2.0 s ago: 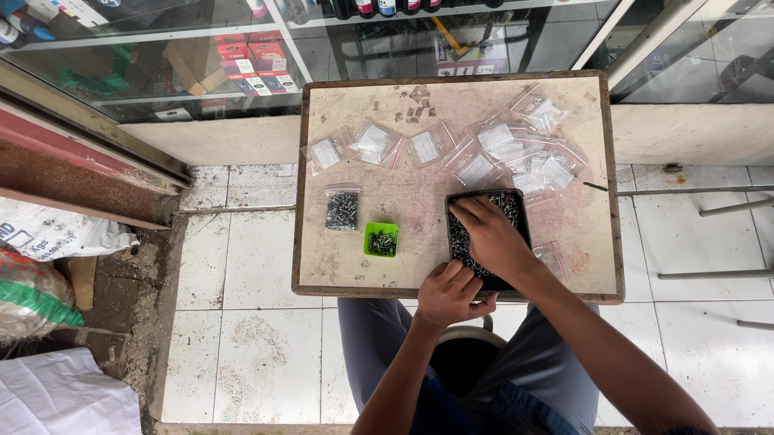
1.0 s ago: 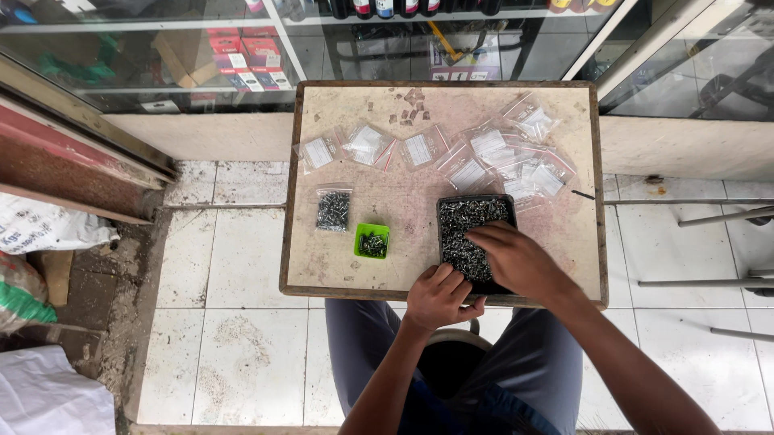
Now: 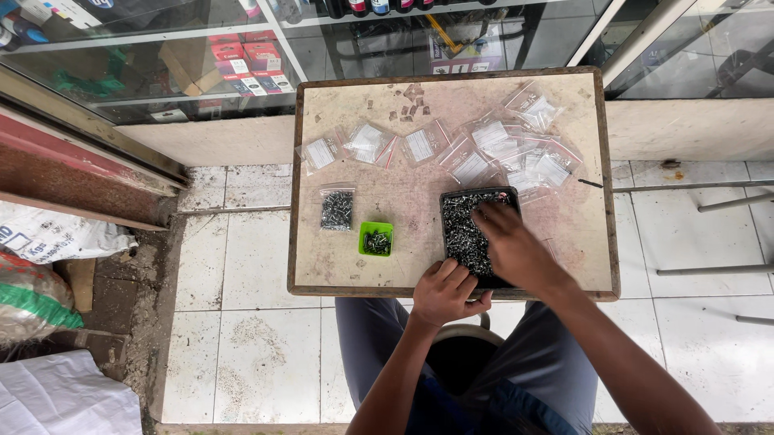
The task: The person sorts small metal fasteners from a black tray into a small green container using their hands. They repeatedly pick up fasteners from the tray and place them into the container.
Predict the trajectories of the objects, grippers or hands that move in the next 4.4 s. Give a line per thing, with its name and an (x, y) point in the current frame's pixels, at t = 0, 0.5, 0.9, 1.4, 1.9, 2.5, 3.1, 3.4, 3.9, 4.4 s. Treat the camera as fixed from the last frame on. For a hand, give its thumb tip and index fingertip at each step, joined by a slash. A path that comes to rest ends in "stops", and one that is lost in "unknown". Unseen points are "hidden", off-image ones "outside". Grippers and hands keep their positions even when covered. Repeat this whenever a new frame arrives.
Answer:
right hand: (493, 239)/(466, 214) (502, 256)/(500, 252) (509, 252)/(498, 246) (498, 246)/(493, 236) (493, 239)/(491, 239) (484, 244)/(483, 241) (495, 237)/(494, 224) (496, 242)/(491, 232) (519, 237)/(515, 236) (529, 234)/(529, 232)

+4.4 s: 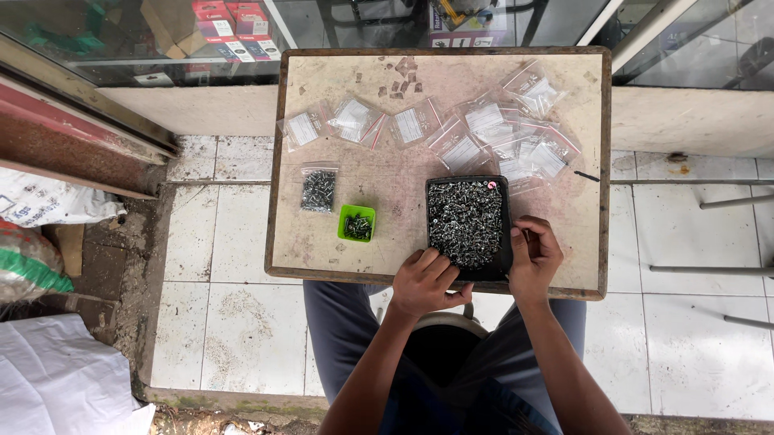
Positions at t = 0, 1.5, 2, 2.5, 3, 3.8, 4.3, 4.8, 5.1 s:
right hand: (517, 226)/(517, 225) (482, 225)/(477, 223) (471, 202)/(466, 199) (466, 208)/(463, 206) (469, 207)/(466, 206) (439, 225)/(439, 216) (468, 225)/(460, 219) (491, 230)/(461, 215) (481, 214)/(463, 204)

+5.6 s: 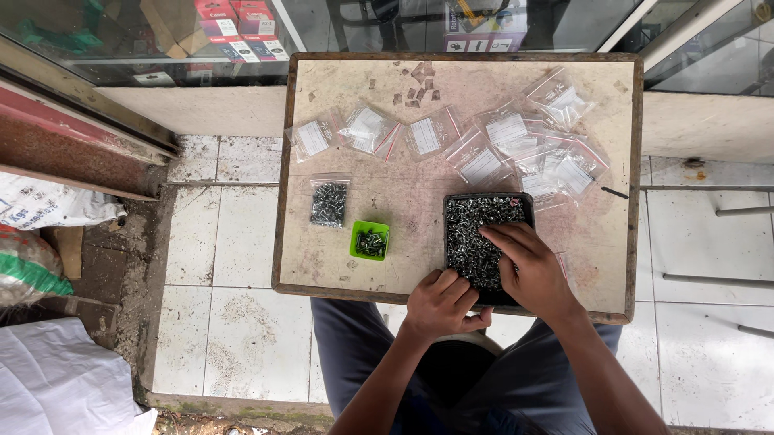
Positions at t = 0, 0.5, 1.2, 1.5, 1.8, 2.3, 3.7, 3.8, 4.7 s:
small green container: (369, 240) (369, 240) (369, 240) (369, 240) (369, 240) (369, 240) (398, 242) (417, 240) (418, 238)
left hand: (485, 305)/(467, 302) (491, 313)/(470, 301) (495, 281)/(494, 276) (495, 238)/(493, 226) (487, 230)/(494, 225) (495, 230)/(500, 228) (407, 265)/(373, 233) (424, 262)/(397, 229) (486, 261)/(483, 240)
right hand: (510, 248)/(479, 231) (518, 238)/(509, 222) (553, 215)/(540, 212) stops

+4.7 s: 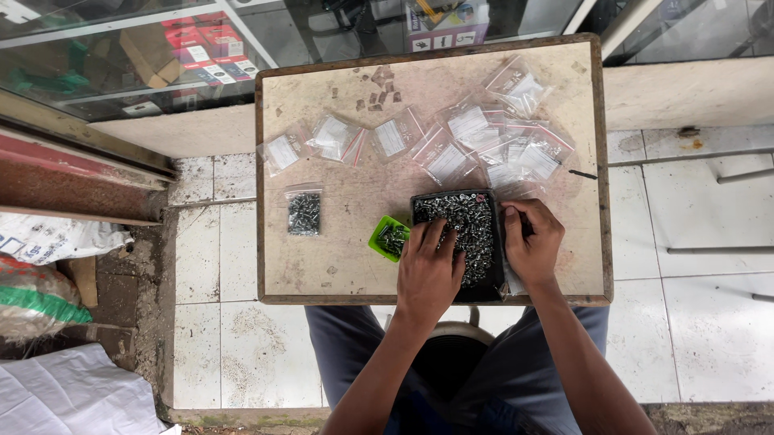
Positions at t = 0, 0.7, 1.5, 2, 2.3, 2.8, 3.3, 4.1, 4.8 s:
clear zip bag with white label: (539, 161) (539, 161) (539, 161) (539, 161) (539, 161) (539, 161) (539, 161) (538, 185) (522, 199)
left hand: (461, 255)/(454, 234) (489, 348)/(475, 304) (351, 318)/(326, 280) (289, 248)/(261, 224) (271, 218)/(264, 215) (257, 216)/(277, 234) (251, 216)/(272, 238) (254, 215)/(270, 232) (371, 284)/(357, 251)
right hand: (516, 201)/(503, 200) (511, 208)/(501, 205) (511, 211)/(502, 206) (511, 207)/(502, 204) (510, 206)/(501, 203) (511, 208)/(504, 200) (536, 189)/(535, 162) (541, 200)/(567, 162) (533, 204)/(549, 171)

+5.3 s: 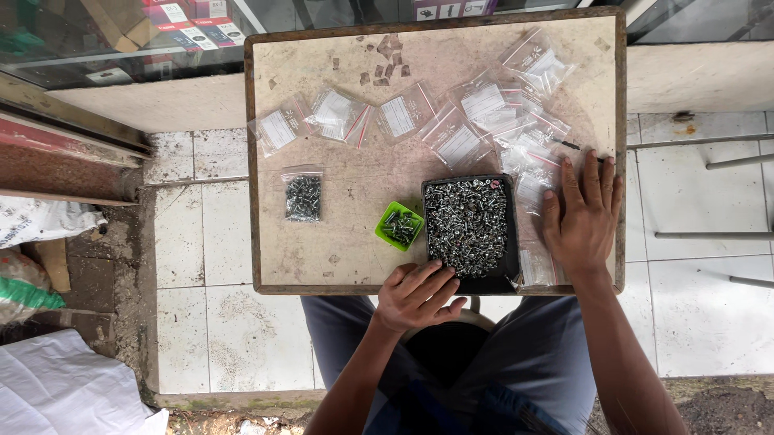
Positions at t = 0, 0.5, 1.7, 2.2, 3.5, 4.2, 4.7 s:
left hand: (463, 297)/(457, 284) (464, 297)/(453, 282) (456, 292)/(455, 276) (459, 299)/(454, 277) (453, 297)/(449, 287) (455, 295)/(434, 294) (454, 293)/(432, 296)
right hand: (547, 191)/(562, 159) (547, 194)/(562, 157) (498, 186)/(498, 189) (500, 182)/(504, 192) (457, 222)/(461, 230) (465, 215)/(470, 225) (490, 184)/(496, 192)

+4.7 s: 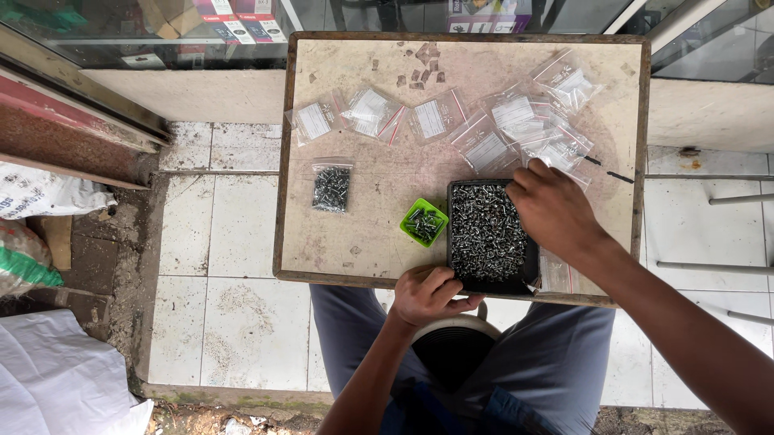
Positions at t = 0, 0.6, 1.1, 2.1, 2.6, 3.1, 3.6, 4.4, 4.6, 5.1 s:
right hand: (515, 192)/(520, 201) (511, 190)/(520, 201) (517, 216)/(523, 226) (500, 254)/(501, 257) (521, 201)/(522, 207) (473, 209)/(471, 211) (489, 259)/(481, 255) (471, 228)/(469, 231) (505, 257)/(495, 257) (493, 209)/(489, 214)

